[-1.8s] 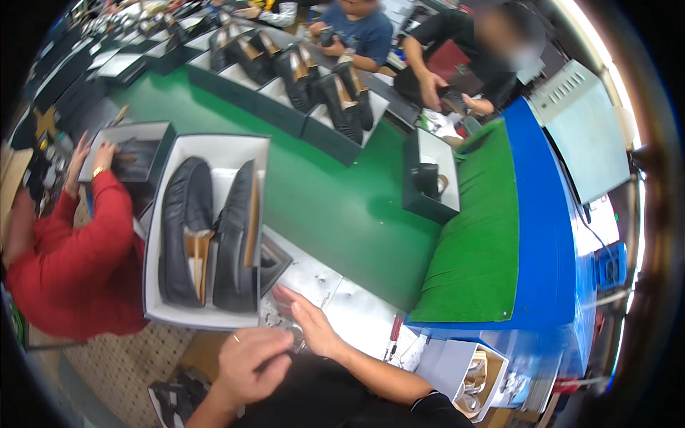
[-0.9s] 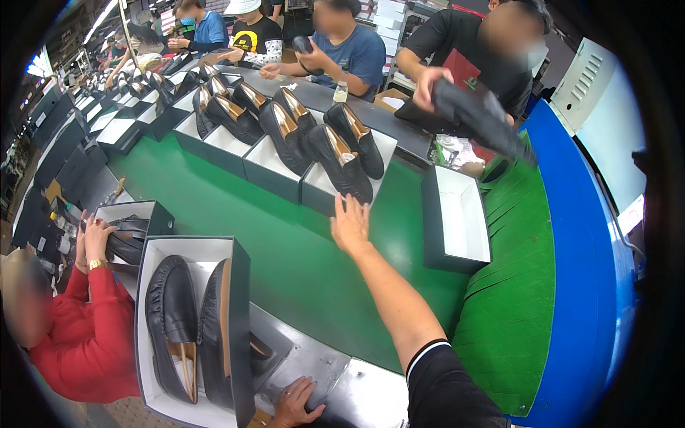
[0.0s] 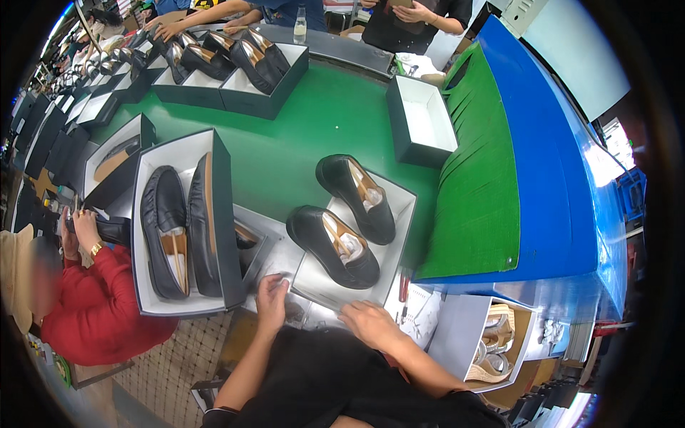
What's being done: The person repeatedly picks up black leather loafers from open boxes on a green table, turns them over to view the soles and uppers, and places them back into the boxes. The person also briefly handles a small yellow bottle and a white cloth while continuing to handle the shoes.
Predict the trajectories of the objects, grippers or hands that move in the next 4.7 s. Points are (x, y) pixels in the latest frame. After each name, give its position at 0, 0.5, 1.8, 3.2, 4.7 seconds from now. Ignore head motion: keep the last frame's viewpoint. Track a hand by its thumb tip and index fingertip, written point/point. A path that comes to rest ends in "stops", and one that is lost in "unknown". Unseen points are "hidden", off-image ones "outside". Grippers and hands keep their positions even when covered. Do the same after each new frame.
dark shoe box with white interior: (355, 246) (356, 267) (357, 257) stops
black leather loafer: (356, 197) (349, 213) (318, 292) (359, 256) (282, 256)
black leather loafer: (333, 247) (344, 279) stops
left hand: (285, 283)/(283, 277) (310, 318)/(301, 295) (325, 316)/(281, 246) (298, 363)/(301, 300) (281, 301)/(327, 283)
right hand: (341, 319)/(346, 313) (350, 233)/(357, 221) (348, 312)/(357, 301) (325, 337)/(373, 267) (347, 274)/(354, 255)

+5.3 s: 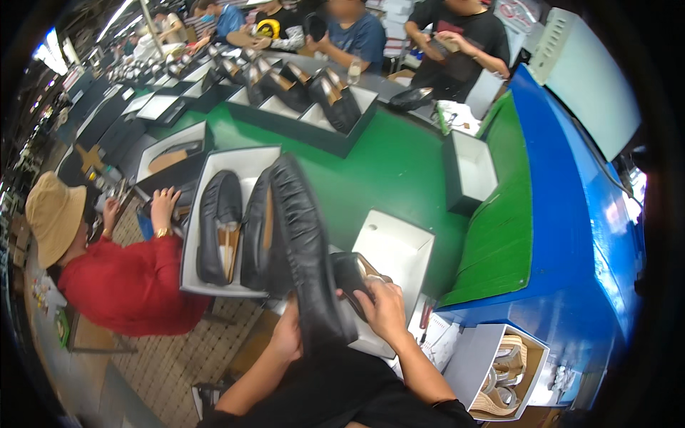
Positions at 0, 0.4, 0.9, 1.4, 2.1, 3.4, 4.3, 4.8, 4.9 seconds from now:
black leather loafer: (305, 255) (311, 253) (307, 248) (332, 262) (336, 263) (337, 265) (348, 280) (338, 273) (338, 273)
black leather loafer: (359, 284) (507, 270) (397, 260) (398, 265) (401, 268) (407, 274) (417, 290) (415, 281) (414, 279)
left hand: (295, 293)/(327, 286) (300, 290)/(335, 289) (295, 295)/(319, 286) (319, 317)/(311, 281) (327, 319)/(313, 280) (311, 313)/(320, 288) (300, 307)/(337, 313) (295, 300)/(320, 296) (295, 301)/(317, 295)
right hand: (358, 293)/(367, 285) (478, 292)/(501, 276) (417, 339)/(424, 277) (388, 326)/(421, 279) (388, 329)/(419, 283) (414, 329)/(405, 294) (426, 322)/(395, 323) (430, 323)/(411, 302) (428, 325)/(415, 297)

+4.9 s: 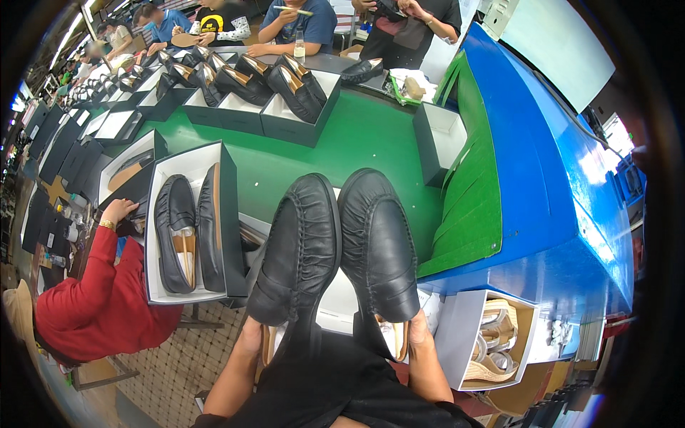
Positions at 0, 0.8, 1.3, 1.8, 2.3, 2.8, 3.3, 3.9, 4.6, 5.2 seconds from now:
black leather loafer: (298, 265) (302, 252) (304, 256) (313, 268) (258, 190) (283, 156) (281, 166) (296, 178) (292, 181) (286, 207)
black leather loafer: (379, 260) (413, 257) (385, 259) (402, 279) (415, 302) (405, 321) (331, 297) (341, 312) (340, 307) (380, 283)
left hand: (257, 301)/(282, 291) (296, 315)/(259, 271) (296, 317)/(262, 269) (299, 308)/(281, 270) (228, 240)/(265, 209) (243, 192)/(294, 172) (243, 199)/(283, 183) (234, 206)/(285, 187) (240, 209)/(282, 186) (253, 227)/(291, 216)
right hand: (400, 306)/(385, 278) (386, 311)/(429, 271) (376, 318)/(421, 285) (374, 318)/(418, 282) (337, 336)/(377, 287) (335, 349)/(359, 305) (409, 323)/(413, 317) (406, 313)/(406, 310) (350, 315)/(358, 297) (347, 291)/(365, 266)

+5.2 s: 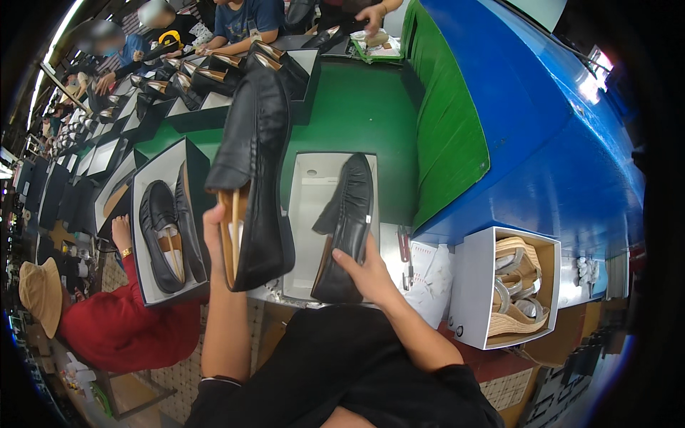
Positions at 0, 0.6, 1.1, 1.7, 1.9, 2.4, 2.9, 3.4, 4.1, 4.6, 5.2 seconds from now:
dark shoe box with white interior: (330, 227) (330, 227) (330, 227) (330, 227) (340, 226) (337, 227) (255, 214) (224, 226) (188, 241) stops
black leather loafer: (253, 180) (286, 262) (337, 212) (293, 220) (293, 220) (298, 220) (219, 212) (196, 227) (172, 244) stops
black leather loafer: (345, 228) (252, 277) (252, 277) (252, 277) (252, 277) (302, 260) (238, 243) (217, 244) (200, 246) stops
dark shoe box with white interior: (171, 225) (171, 225) (171, 225) (171, 225) (171, 225) (175, 234) (100, 236) (143, 208) (323, 212) (314, 198) (302, 241)
black leather loafer: (162, 235) (162, 235) (162, 235) (162, 235) (162, 235) (162, 239) (79, 239) (115, 206) (302, 213) (290, 200) (274, 250)
black leather loafer: (190, 223) (190, 223) (190, 223) (190, 223) (190, 223) (199, 225) (112, 223) (172, 198) (352, 221) (347, 208) (333, 232)
left hand: (217, 205)/(257, 187) (238, 266)/(263, 257) (267, 234)/(284, 203) (318, 261)/(319, 245) (232, 294)/(249, 296) (173, 289)/(187, 280) (90, 339)/(97, 304) (113, 331)/(121, 291) (304, 299)/(294, 282) (291, 307)/(273, 281) (252, 311)/(246, 258)
right hand: (336, 255)/(353, 226) (313, 280)/(310, 245) (329, 260)/(354, 213) (368, 243)/(377, 215) (385, 252)/(404, 227) (386, 257)/(384, 234) (311, 248)/(306, 220) (242, 247)/(250, 217) (374, 252)/(386, 210) (379, 245)/(384, 203) (383, 263)/(374, 214)

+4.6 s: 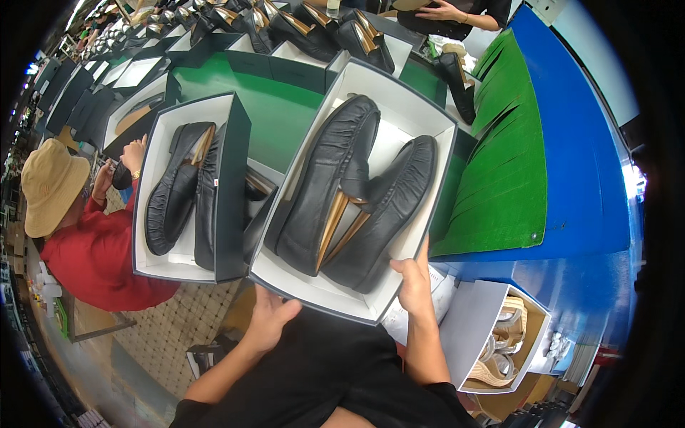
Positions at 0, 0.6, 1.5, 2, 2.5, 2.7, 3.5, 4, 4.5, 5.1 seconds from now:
dark shoe box with white interior: (354, 193) (332, 247) (345, 261) (358, 258) (365, 258) (366, 249) (357, 227) (356, 226) (372, 234) (372, 234)
black leather loafer: (324, 184) (296, 240) (312, 251) (314, 248) (317, 247) (323, 238) (325, 222) (327, 221) (329, 221) (327, 211)
black leather loafer: (382, 214) (367, 240) (372, 255) (376, 251) (379, 251) (379, 244) (372, 226) (373, 225) (375, 223) (372, 210)
left hand: (289, 297)/(274, 259) (257, 310)/(257, 232) (274, 312)/(272, 241) (278, 303)/(274, 237) (281, 304)/(277, 236) (289, 284)/(283, 227) (301, 250)/(298, 229) (302, 250)/(297, 230) (332, 251)/(316, 218) (345, 252)/(315, 213)
right hand: (398, 262)/(415, 219) (400, 285)/(406, 230) (369, 319)/(369, 294) (386, 299)/(388, 269) (382, 319)/(382, 294) (405, 276)/(415, 245) (391, 264)/(397, 238) (391, 261)/(398, 239) (377, 252)/(391, 227) (353, 252)/(370, 218)

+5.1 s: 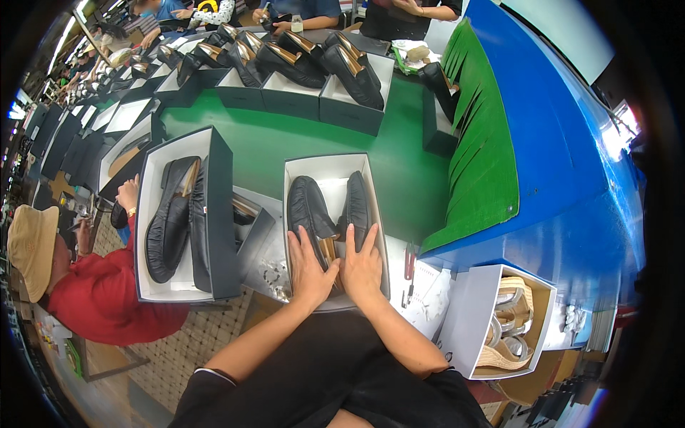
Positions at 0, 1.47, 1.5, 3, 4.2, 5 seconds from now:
black leather loafer: (311, 225) (295, 250) (295, 250) (294, 230) (288, 242) (254, 195)
black leather loafer: (355, 217) (363, 247) (364, 246) (399, 224) (366, 231) (443, 247)
left hand: (335, 261)/(301, 228) (270, 267)/(315, 260) (269, 266)/(312, 259) (275, 271)/(247, 234) (257, 264)/(277, 245) (199, 204)/(242, 166)
right hand: (344, 260)/(355, 225) (377, 264)/(344, 273) (380, 262)/(347, 268) (405, 278)/(439, 234) (389, 260)/(386, 234) (440, 303)/(439, 241)

